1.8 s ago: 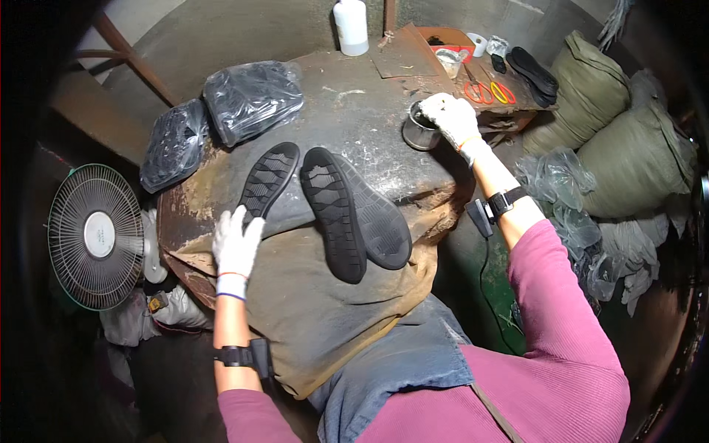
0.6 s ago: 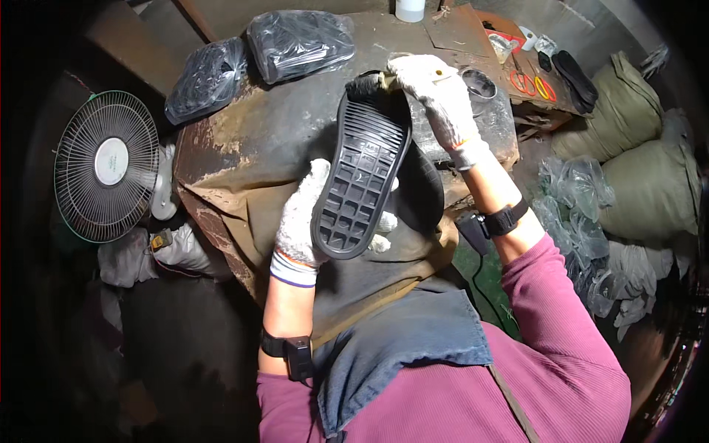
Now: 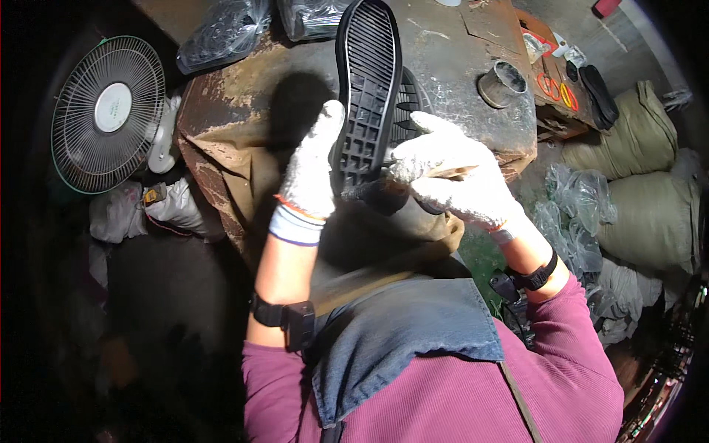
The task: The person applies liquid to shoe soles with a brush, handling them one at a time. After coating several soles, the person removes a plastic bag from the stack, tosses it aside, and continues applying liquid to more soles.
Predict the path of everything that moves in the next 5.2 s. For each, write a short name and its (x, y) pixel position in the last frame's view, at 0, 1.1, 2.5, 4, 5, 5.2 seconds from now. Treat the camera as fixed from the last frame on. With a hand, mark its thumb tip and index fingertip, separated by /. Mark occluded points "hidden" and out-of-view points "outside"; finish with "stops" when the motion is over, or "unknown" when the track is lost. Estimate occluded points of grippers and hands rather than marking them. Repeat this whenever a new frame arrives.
black rubber shoe sole: (368, 97) (392, 154) (324, 117) (367, 150) (336, 160) (319, 147)
wooden-handled brush: (397, 177) (417, 64) (355, 205) (391, 55) (341, 149) (333, 193)
left hand: (327, 107)/(371, 110) (341, 137)/(408, 144) (287, 142)/(344, 118) (322, 159)/(385, 154) (299, 172)/(347, 149) (283, 169)/(326, 139)
right hand: (413, 191)/(406, 177) (412, 69)/(406, 56) (388, 215)/(367, 200) (385, 59)/(380, 50) (358, 162)/(350, 146) (348, 207)/(336, 192)

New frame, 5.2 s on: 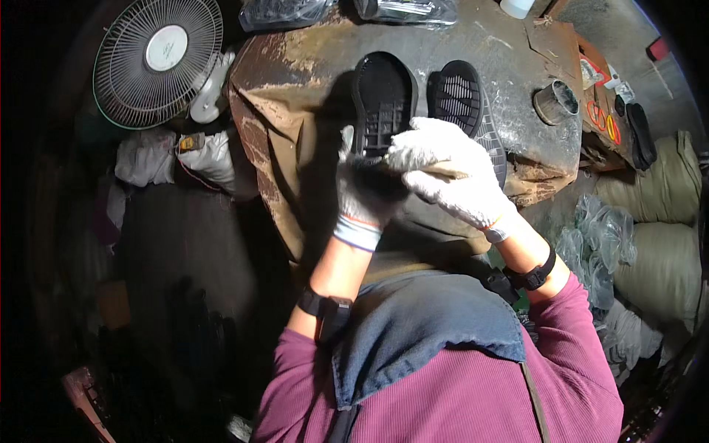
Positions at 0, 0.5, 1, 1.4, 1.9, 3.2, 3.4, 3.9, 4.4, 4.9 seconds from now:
black rubber shoe sole: (383, 122) (372, 88) (328, 204) (228, 229) (254, 162) (278, 159) (307, 165) (245, 321) hidden hidden
wooden-handled brush: (393, 165) (392, 177) (400, 90) (288, 256) (311, 271) (326, 213) (351, 139) (352, 101) (357, 97) (537, 55)
left hand: (343, 136)/(391, 115) (343, 123)/(352, 117) (298, 231)/(329, 231) (219, 265)/(239, 231) (240, 207)/(241, 175) (257, 190)/(269, 175) (286, 194)/(300, 188) (245, 347)/(258, 323) (273, 408)/(268, 398) (426, 162)/(401, 122)
right hand: (405, 182)/(397, 165) (401, 178)/(397, 169) (399, 94)/(397, 78) (306, 242)/(290, 236) (315, 276)/(307, 265) (322, 230)/(321, 213) (344, 145)/(346, 129) (359, 90)/(347, 84) (361, 87)/(349, 82) (556, 73)/(550, 60)

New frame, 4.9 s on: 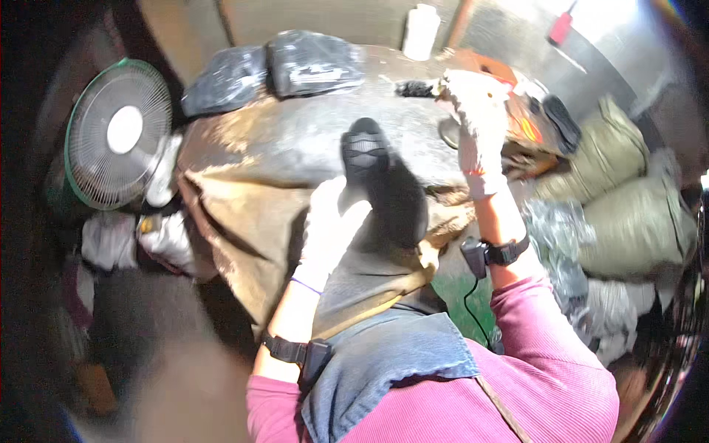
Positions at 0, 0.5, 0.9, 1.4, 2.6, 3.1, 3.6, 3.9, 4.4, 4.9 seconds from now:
black rubber shoe sole: (368, 175) (374, 175) (329, 155) (385, 160) (376, 172) (380, 197) (369, 197) (357, 194) (348, 183) (315, 164)
wooden-handled brush: (441, 90) (486, 118) (484, 120) (446, 95) (432, 155) (429, 124) (416, 131) (370, 165) (355, 201) (363, 225)
left hand: (362, 211)/(335, 180) (396, 215)/(364, 176) (310, 169)/(348, 152) (344, 160)/(397, 157) (339, 173)/(372, 182) (328, 192)/(380, 200) (333, 187)/(383, 182) (325, 189)/(368, 178) (315, 189)/(361, 167) (280, 176)/(332, 164)
right hand: (460, 100)/(454, 90) (484, 116)/(486, 118) (498, 122)/(495, 116) (459, 101)/(453, 89) (432, 153)/(426, 144) (427, 128)/(425, 121) (415, 134)/(415, 125) (387, 169)/(380, 155) (367, 215)/(355, 202) (375, 224)/(369, 216)

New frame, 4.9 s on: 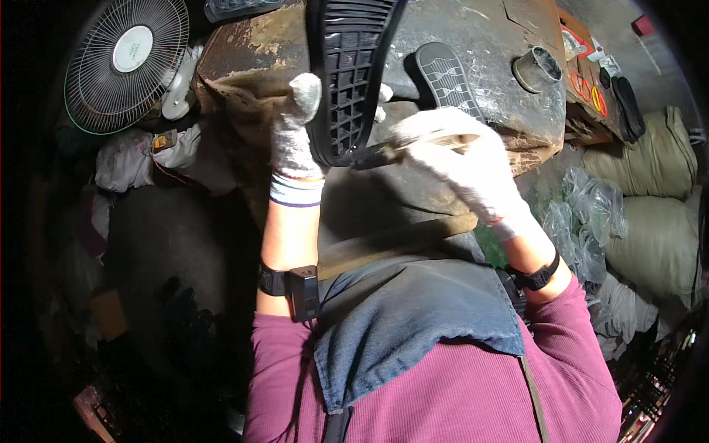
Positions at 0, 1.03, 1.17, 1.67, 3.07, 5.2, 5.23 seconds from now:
black rubber shoe sole: (350, 69) (203, 314) (249, 422) hidden hidden hidden hidden
black rubber shoe sole: (448, 89) (448, 89) (448, 89) (448, 89) outside (469, 112) (470, 110)
wooden-handled brush: (403, 150) (345, 38) (347, 26) (381, 8) (572, 77) (502, 54) (498, 54)
left hand: (301, 79)/(372, 71) (202, 332)/(212, 301) (260, 431)/(244, 415) (229, 253)/(220, 245) (372, 7)/(434, 29) (426, 88)/(469, 117) (427, 85)/(475, 113)
right hand: (419, 151)/(412, 140) (354, 34)/(347, 27) (356, 20)/(346, 13) (470, 104)/(464, 78) (585, 86)/(582, 75) (500, 57)/(498, 47) (496, 55)/(493, 45)

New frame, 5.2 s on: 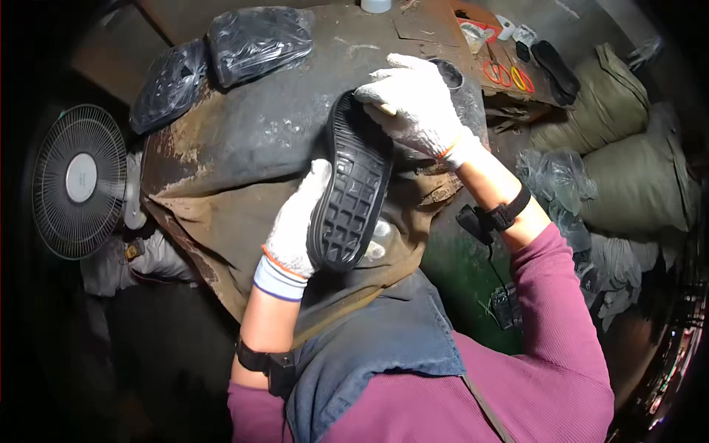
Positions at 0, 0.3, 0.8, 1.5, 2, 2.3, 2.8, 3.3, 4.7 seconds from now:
black rubber shoe sole: (353, 181) (339, 181) (334, 190) (238, 182) (271, 153) (299, 189) (304, 209) (294, 216) (239, 219)
wooden-handled brush: (372, 102) (387, 105) (366, 108) (309, 248) (310, 220) (336, 105) (324, 114) (304, 151) (298, 166)
left hand: (313, 167)/(368, 174) (303, 175)/(361, 174) (299, 180)/(355, 176) (218, 180)/(286, 148) (276, 195)/(278, 177) (294, 202)/(313, 193) (272, 206)/(329, 195) (266, 209)/(322, 198) (233, 211)/(269, 202)
right hand: (371, 104)/(364, 96) (386, 114)/(381, 101) (369, 115)/(363, 102) (340, 262)/(320, 251) (308, 225)/(299, 210) (327, 110)/(327, 96) (324, 117)/(326, 107) (314, 154)/(307, 142) (295, 173)/(292, 162)

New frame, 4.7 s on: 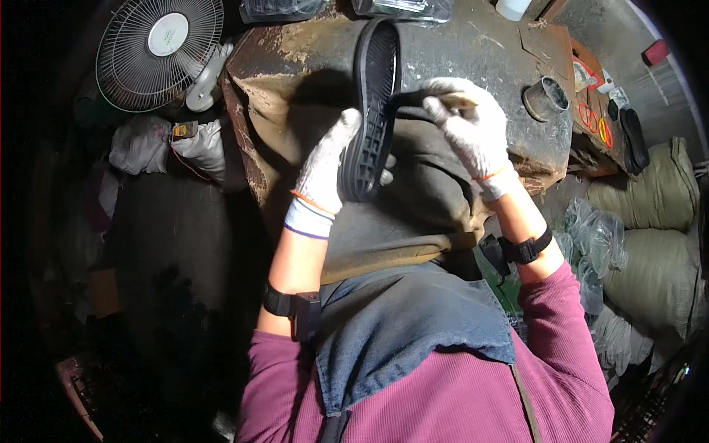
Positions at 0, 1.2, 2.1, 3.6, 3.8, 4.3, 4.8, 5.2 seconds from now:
black rubber shoe sole: (372, 111) (350, 129) (325, 102) hidden hidden hidden hidden hidden
wooden-handled brush: (432, 100) (354, 156) (357, 176) (467, 25) (573, 65) (559, 96) (553, 93) (553, 93)
left hand: (344, 112)/(379, 122) (318, 136)/(355, 124) (306, 114)/(321, 114) (234, 197)/(232, 179) (292, 128)/(289, 107) (306, 80)/(320, 68) (363, 17)/(370, 12) (382, 23)/(383, 17)
right hand: (428, 103)/(427, 94) (354, 173)/(347, 155) (355, 187)/(351, 170) (465, 26)/(472, 21) (566, 71)/(565, 57) (553, 99)/(550, 95) (454, 93)/(462, 97) (452, 93)/(459, 97)

